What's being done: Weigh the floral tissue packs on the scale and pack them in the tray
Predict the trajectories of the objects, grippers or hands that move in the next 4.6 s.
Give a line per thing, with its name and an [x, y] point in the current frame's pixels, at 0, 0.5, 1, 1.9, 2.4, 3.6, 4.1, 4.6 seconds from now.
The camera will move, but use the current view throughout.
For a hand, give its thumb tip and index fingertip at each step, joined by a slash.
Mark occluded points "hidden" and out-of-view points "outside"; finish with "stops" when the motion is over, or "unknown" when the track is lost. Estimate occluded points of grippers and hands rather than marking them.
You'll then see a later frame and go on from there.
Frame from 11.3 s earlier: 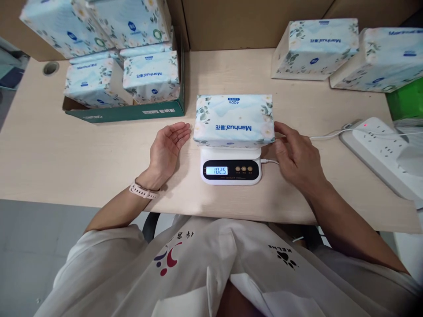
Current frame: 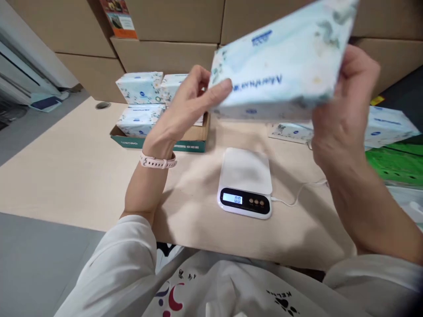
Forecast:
floral tissue pack: [281, 66] [257, 163] [262, 160] [262, 160] [262, 160] [262, 160] [262, 160] [256, 161]
left hand: [227, 78]/[209, 92] [241, 153]/[222, 156] [205, 114]/[205, 135] [180, 105]/[192, 130] [185, 108]/[192, 136] [209, 124]/[196, 146] [225, 145]/[212, 161] [231, 176]/[220, 168]
right hand: [313, 89]/[317, 53] [286, 185]/[271, 155] [345, 178]/[327, 160] [397, 194]/[334, 166] [395, 194]/[325, 166] [389, 192]/[306, 174] [364, 192]/[299, 189] [281, 192]/[283, 163]

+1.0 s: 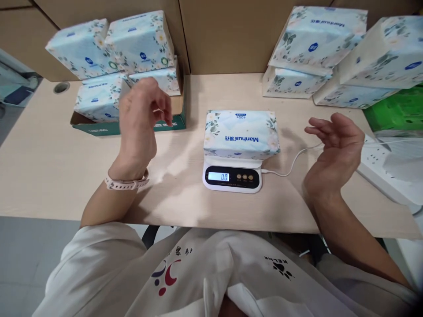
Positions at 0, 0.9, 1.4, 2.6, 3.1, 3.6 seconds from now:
left hand: [153, 78]/[160, 110] [101, 68]/[127, 107] [116, 72]/[134, 114] [158, 93]/[148, 128] [194, 120]/[182, 141] [210, 155]/[199, 146]
right hand: [347, 140]/[328, 118] [413, 154]/[335, 125] [410, 155]/[324, 127] [403, 153]/[299, 140] [368, 156]/[289, 160] [269, 165]/[274, 130]

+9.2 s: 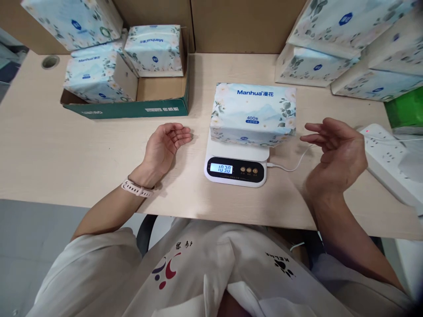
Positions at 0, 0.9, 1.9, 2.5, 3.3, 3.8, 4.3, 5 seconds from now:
floral tissue pack: [254, 114] [254, 114] [282, 84] outside outside stops
floral tissue pack: [155, 50] [155, 50] [155, 50] [155, 50] [155, 54] [157, 58] outside [254, 120]
left hand: [174, 123]/[180, 128] [175, 125]/[181, 128] [254, 94]/[251, 52] outside [130, 29]/[133, 40] unknown
right hand: [357, 143]/[323, 121] [361, 142]/[338, 109] [301, 120]/[310, 74] outside [174, 4]/[176, 12] [151, 20]/[171, 40] outside [326, 116]/[315, 90]

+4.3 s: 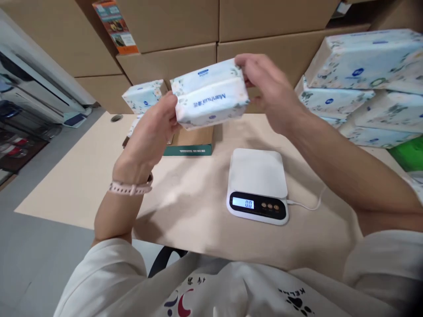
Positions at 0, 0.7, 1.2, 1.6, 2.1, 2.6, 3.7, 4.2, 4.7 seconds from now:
floral tissue pack: [210, 93] [274, 164] [274, 164] [274, 164] [274, 164] [274, 164] [276, 166] outside outside
left hand: [179, 96]/[191, 96] [245, 147]/[249, 141] [194, 124]/[220, 118] [196, 124]/[215, 120] [198, 129]/[218, 123] [205, 132]/[220, 125] [246, 182]/[251, 132] [422, 36]/outside [337, 48]/outside
right hand: [253, 65]/[237, 70] [333, 164]/[319, 144] [372, 178]/[364, 149] [371, 177]/[355, 150] [365, 176]/[343, 152] [359, 176]/[340, 153] [278, 190]/[302, 151] unknown

